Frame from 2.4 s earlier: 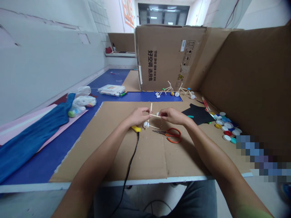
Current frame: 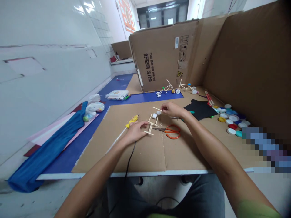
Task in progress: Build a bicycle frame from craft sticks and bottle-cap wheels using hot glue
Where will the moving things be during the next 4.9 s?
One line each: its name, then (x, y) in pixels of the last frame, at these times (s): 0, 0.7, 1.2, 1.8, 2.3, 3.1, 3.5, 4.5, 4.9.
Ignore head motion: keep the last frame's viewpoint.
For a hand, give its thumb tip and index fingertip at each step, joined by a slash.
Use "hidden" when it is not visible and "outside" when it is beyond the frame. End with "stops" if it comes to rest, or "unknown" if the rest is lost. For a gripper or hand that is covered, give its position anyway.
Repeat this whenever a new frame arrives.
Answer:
thin wooden stick: (158, 109) (160, 121) (163, 126) (178, 134) (180, 127) (153, 123) (137, 117) (81, 122) (144, 116)
thin wooden stick: hidden hidden (148, 124) (165, 124) (170, 127) (170, 127) (170, 127) (170, 127) hidden
yellow hot glue gun: (132, 123) (132, 123) (132, 123) (132, 123) (132, 123) (132, 123) (132, 123) (119, 128) (154, 124)
orange-handled scissors: (169, 131) (169, 131) (169, 131) (177, 132) (184, 132) stops
left hand: (147, 132)/(149, 124) (146, 125)/(146, 127) (142, 123)/(142, 125) (159, 125)/(159, 127) (156, 118)/(159, 113) (148, 118)/(150, 115) (135, 121)/(136, 124) (85, 123)/(85, 122) (144, 120)/(145, 121)
right hand: (164, 113)/(163, 113) (166, 124)/(165, 124) (169, 127)/(169, 127) (184, 133)/(185, 134) (186, 128)/(187, 128) (159, 119)/(157, 122) (139, 115)/(137, 116) (131, 126)/(132, 121) (157, 127)/(159, 124)

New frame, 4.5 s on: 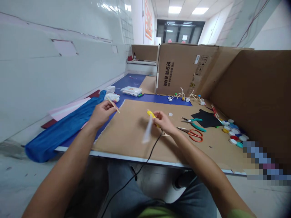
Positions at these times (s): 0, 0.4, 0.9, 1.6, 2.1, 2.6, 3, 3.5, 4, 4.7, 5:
thin wooden stick: (115, 106) (163, 113) (163, 119) (164, 123) stops
yellow hot glue gun: (152, 116) (178, 119) (184, 122) (182, 123) (178, 126) (176, 127) stops
left hand: (119, 108)/(116, 107) (164, 117)/(163, 118) (163, 122)/(163, 123) (164, 124)/(164, 126) (164, 124)/(165, 126) (164, 124)/(164, 126) stops
right hand: (152, 119)/(152, 116) (177, 124)/(176, 122) (182, 124)/(182, 126) (180, 126)/(183, 131) (177, 128)/(178, 133) (175, 129)/(177, 136) stops

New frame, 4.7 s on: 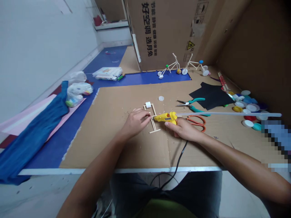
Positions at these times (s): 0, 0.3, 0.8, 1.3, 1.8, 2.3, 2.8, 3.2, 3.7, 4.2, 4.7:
yellow hot glue gun: (168, 117) (168, 117) (167, 117) (167, 117) (168, 117) (168, 117) (170, 116) (173, 112) (168, 144) (148, 147) (146, 150)
right hand: (165, 123)/(172, 132) (164, 123)/(172, 132) (164, 124)/(171, 132) (164, 124)/(171, 132) (164, 123)/(171, 130) (164, 123)/(170, 130) (166, 122)/(173, 130) (170, 120)/(173, 125) (170, 149)/(165, 143) (153, 150)/(148, 140) (155, 122)/(157, 119)

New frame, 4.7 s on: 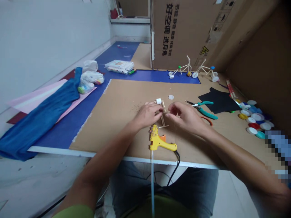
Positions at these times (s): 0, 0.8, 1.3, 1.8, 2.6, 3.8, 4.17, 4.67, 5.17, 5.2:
thin wooden stick: (184, 115) (184, 115) (184, 115) (179, 115) (174, 108) (168, 112) (170, 115) (171, 123) (175, 123) (175, 123)
yellow hot glue gun: (158, 142) (149, 140) (146, 135) stops
right hand: (169, 117)/(170, 115) (159, 151)/(158, 146) (159, 140)/(158, 135) (187, 113)/(187, 115) (176, 115)/(172, 113) (172, 116)/(168, 115) (173, 119)/(169, 121) (172, 120)/(170, 121) (168, 113)/(164, 111) (168, 113)/(164, 111)

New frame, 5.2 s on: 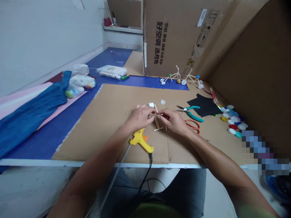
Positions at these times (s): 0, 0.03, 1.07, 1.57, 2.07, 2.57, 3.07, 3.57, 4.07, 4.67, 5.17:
craft-stick bicycle frame with white cap: (156, 117) (156, 117) (155, 117) (152, 116) (144, 115) (140, 114) (142, 113) (142, 113) (142, 113) (142, 113) (145, 113)
thin wooden stick: (158, 116) (158, 115) (161, 117) (159, 115) (150, 112) (148, 109) stops
left hand: (153, 116)/(156, 114) (151, 114)/(155, 112) (145, 109)/(155, 109) (142, 111)/(150, 108) (133, 115)/(135, 109) (131, 117)/(132, 110) (142, 107)/(145, 104) (140, 109)/(143, 108) (139, 108)/(142, 108) (139, 114)/(143, 108) (145, 111)/(147, 111)
right hand: (159, 117)/(156, 116) (159, 117)/(156, 116) (159, 118)/(157, 116) (160, 117)/(157, 115) (154, 112)/(152, 112) (150, 109)/(149, 109) (150, 108)/(149, 108) (149, 107)/(149, 108) stops

